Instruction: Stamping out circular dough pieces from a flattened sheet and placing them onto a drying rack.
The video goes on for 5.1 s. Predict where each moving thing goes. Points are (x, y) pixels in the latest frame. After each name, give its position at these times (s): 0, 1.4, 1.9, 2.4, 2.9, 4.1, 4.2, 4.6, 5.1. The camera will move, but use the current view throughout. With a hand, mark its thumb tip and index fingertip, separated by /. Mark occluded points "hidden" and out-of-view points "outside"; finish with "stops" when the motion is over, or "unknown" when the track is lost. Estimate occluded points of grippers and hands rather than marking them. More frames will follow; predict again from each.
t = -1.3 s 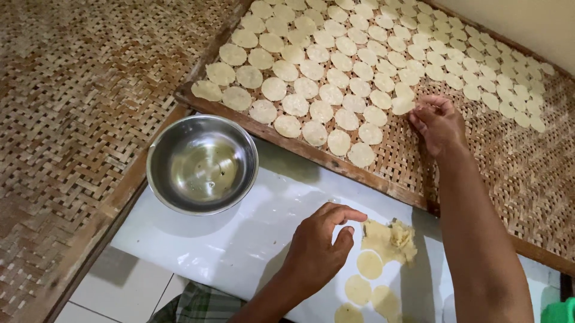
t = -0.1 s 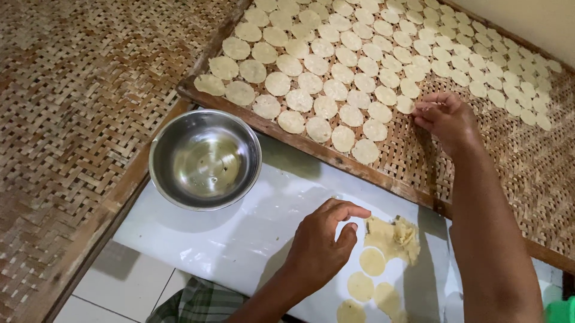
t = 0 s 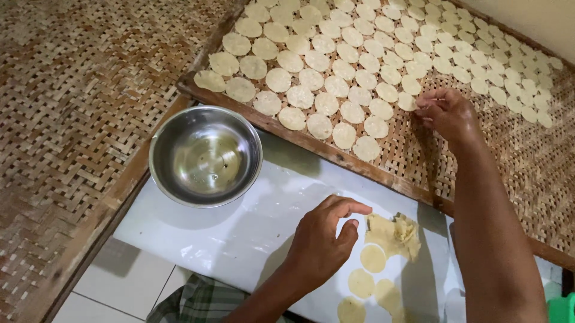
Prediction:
round dough disc: (401, 316) (401, 316) outside outside outside (402, 268) (400, 272) (394, 258) (426, 150)
left hand: (352, 222)/(364, 211) (360, 228)/(376, 211) (373, 231)/(388, 215) (373, 233)/(391, 217) (382, 247)/(397, 230) (384, 240)/(396, 216) (384, 248)/(399, 225) (377, 248)/(391, 224) (356, 223)/(362, 194)
right hand: (425, 102)/(424, 100) (449, 320)/(453, 311) (433, 318)/(428, 297) (427, 319)/(435, 307) outside/(447, 313) (426, 283)/(454, 243) (437, 266)/(451, 227) (418, 249)/(425, 217) (447, 143)/(445, 129)

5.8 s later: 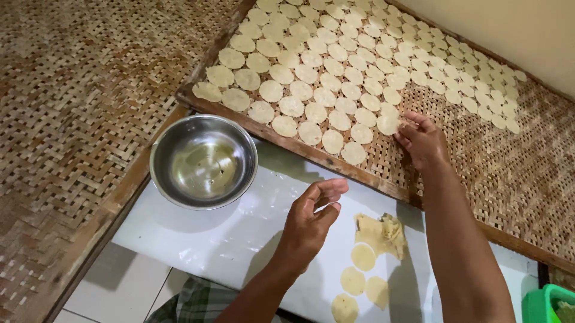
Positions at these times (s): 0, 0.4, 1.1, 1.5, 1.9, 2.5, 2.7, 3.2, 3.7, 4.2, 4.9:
right hand: (404, 124)/(404, 115) (406, 124)/(404, 116) (408, 123)/(404, 115) (410, 111)/(405, 103) (408, 121)/(405, 113) (407, 120)/(404, 115) (408, 122)/(404, 114) (411, 126)/(400, 118) (429, 181)/(429, 169) (405, 283)/(406, 274) (396, 283)/(399, 271)

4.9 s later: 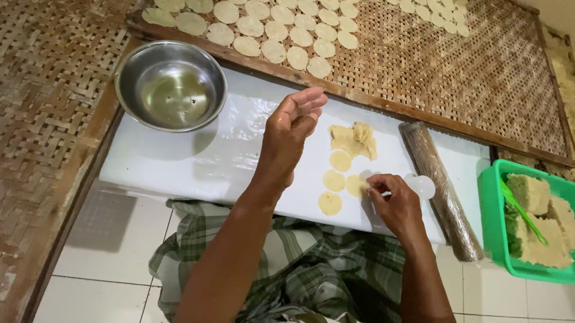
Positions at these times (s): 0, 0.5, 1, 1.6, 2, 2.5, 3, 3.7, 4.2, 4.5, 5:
round dough disc: (357, 186) (349, 183) (356, 183) (388, 166) (362, 76) (345, 54) (345, 57) stops
left hand: (316, 114)/(318, 91) (313, 115)/(317, 90) (312, 113)/(316, 91) (311, 115)/(316, 96) (312, 109)/(315, 92) (312, 108)/(315, 89) (312, 109)/(315, 91) (309, 109)/(313, 91) (310, 106)/(311, 86) (311, 106)/(315, 84) (307, 108)/(308, 85)
right hand: (370, 191)/(371, 181) (358, 189)/(350, 177) (357, 185)/(367, 186) (405, 162)/(407, 149) (376, 73)/(380, 61) (360, 65)/(364, 55) (363, 60)/(363, 56) (367, 68)/(364, 57) (357, 119)/(361, 114) (346, 181)/(350, 173) (322, 182)/(331, 175)

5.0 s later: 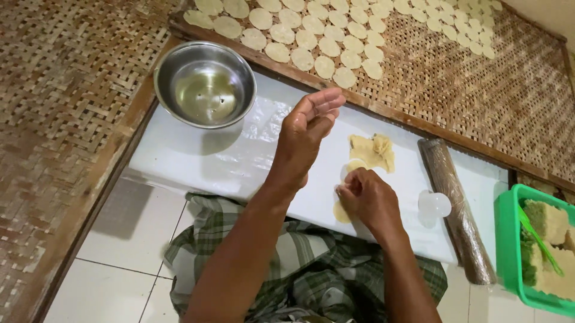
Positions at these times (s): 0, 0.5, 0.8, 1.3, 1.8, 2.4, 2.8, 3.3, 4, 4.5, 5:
round dough disc: (346, 189) (346, 189) (352, 186) (361, 189) (393, 150) (360, 86) stops
round dough disc: (342, 212) (342, 212) (342, 212) (342, 212) (342, 212) (342, 212) (342, 212) (342, 212) (335, 210) (342, 207) (387, 162)
right hand: (339, 190)/(349, 184) (351, 189)/(352, 175) (362, 191)/(357, 184) (374, 188)/(376, 176) (411, 150)/(412, 137) (374, 93)/(376, 83) (374, 96)/(375, 87) (373, 99)/(370, 87) (332, 216)/(341, 207) (348, 212)/(344, 193) (402, 159)/(397, 149)

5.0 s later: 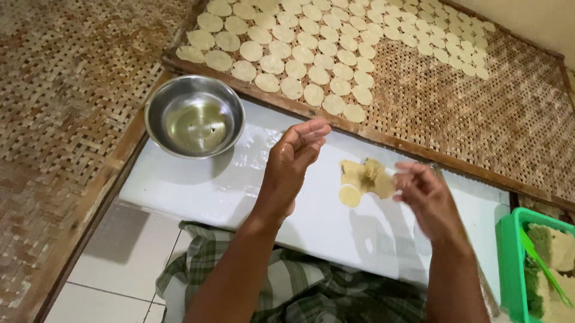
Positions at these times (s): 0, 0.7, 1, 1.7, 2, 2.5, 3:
round dough disc: (385, 185) (373, 120) stops
right hand: (401, 180)/(395, 170) (386, 120)/(387, 111) (386, 122)/(385, 114) (386, 125)/(384, 114) (385, 126)/(386, 114) (386, 125)/(386, 113) (390, 126)/(381, 113)

